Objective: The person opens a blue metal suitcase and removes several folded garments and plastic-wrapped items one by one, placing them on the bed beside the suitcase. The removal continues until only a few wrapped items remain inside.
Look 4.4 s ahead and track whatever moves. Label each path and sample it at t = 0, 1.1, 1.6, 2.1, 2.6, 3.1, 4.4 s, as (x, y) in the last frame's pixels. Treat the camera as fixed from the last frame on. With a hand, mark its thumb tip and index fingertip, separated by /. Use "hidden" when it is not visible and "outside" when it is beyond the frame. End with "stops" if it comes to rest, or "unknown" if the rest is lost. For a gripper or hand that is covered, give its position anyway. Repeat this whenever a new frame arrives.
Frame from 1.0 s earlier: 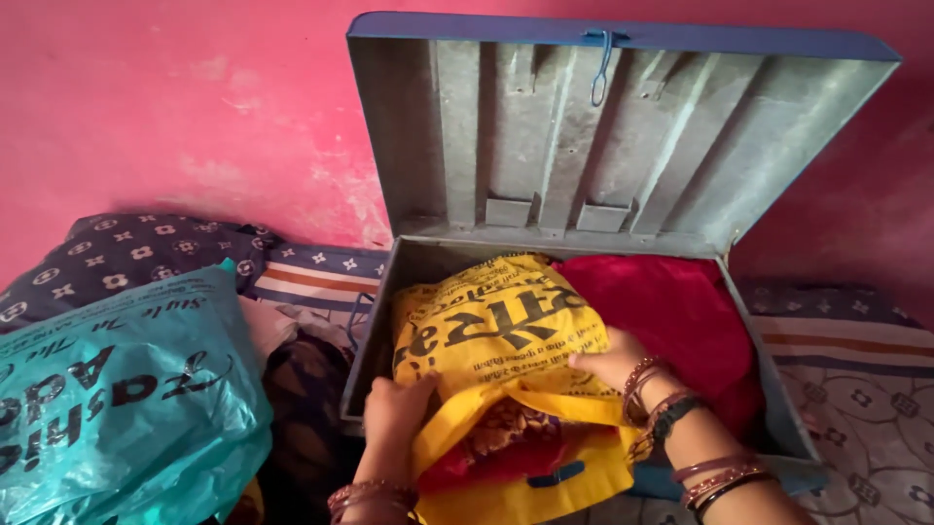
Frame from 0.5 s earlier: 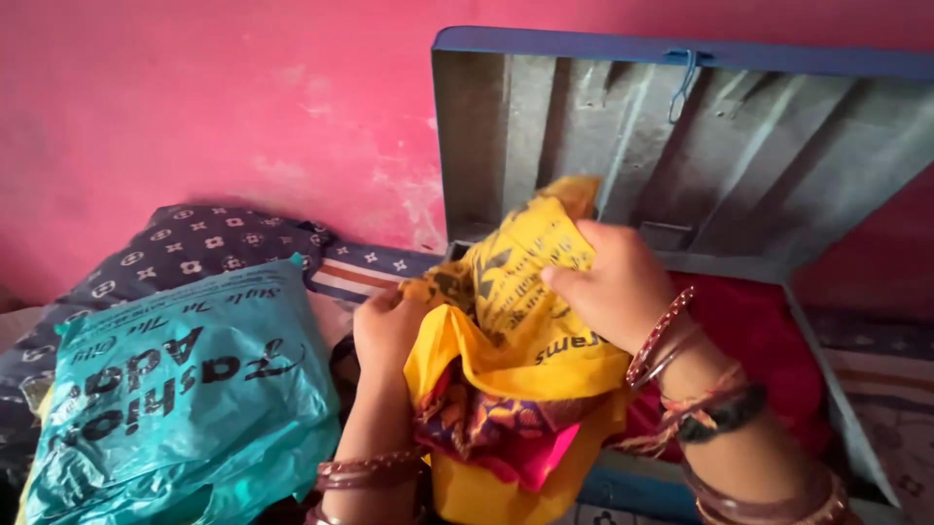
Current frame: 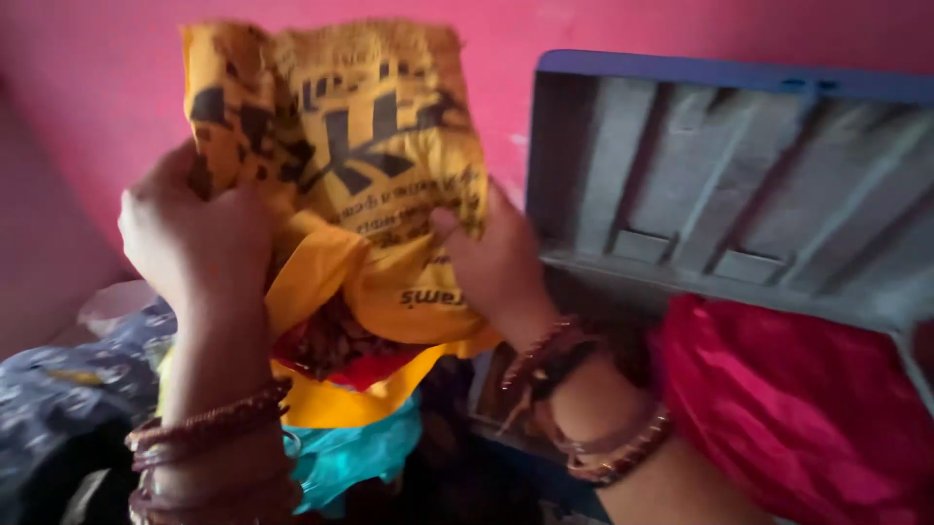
yellow printed bag of clothes: (343, 219) (271, 353) (370, 317) stops
orange garment in clear plastic: hidden (577, 373) (573, 376) (572, 372) (573, 374) (574, 381) (621, 362)
left hand: (228, 180)/(217, 154) (443, 337)/(411, 298) (554, 429)/(531, 397) (541, 403)/(524, 406) (537, 413)/(523, 407) (538, 418)/(523, 407) (589, 403)/(556, 393)
right hand: (435, 217)/(451, 183) (498, 386)/(496, 353) (564, 444)/(563, 420) (565, 415)/(559, 430) (578, 411)/(577, 423) (601, 406)/(604, 416) (679, 279)/(703, 298)

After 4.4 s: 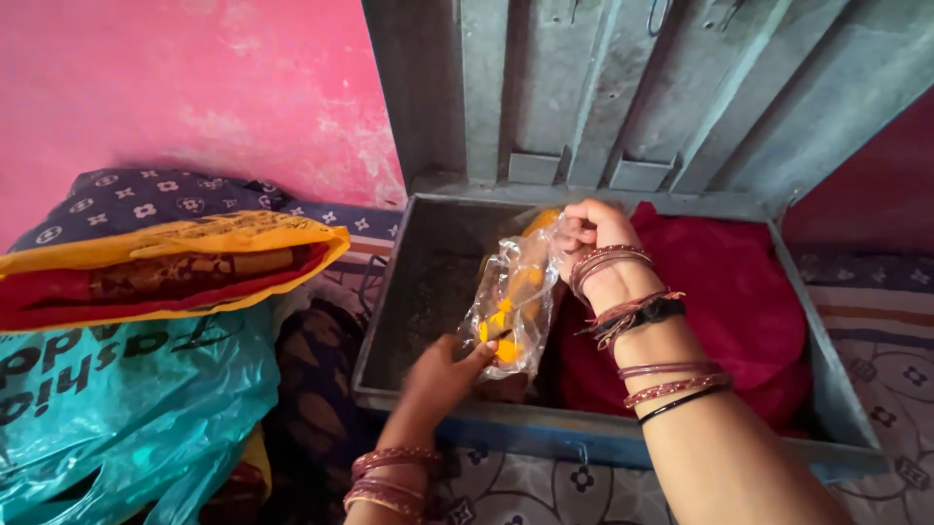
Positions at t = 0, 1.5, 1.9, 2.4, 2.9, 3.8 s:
orange garment in clear plastic: (518, 299) (493, 364) stops
left hand: (492, 344)/(464, 339) (450, 369)/(438, 343) (457, 431)/(472, 382) (501, 478)/(490, 422) (487, 413)/(483, 404) (436, 428)/(466, 402)
right hand: (571, 206)/(594, 223) (550, 382)/(546, 358) (565, 438)/(547, 378) (552, 448)/(517, 361) (557, 432)/(559, 402) (575, 432)/(592, 411)

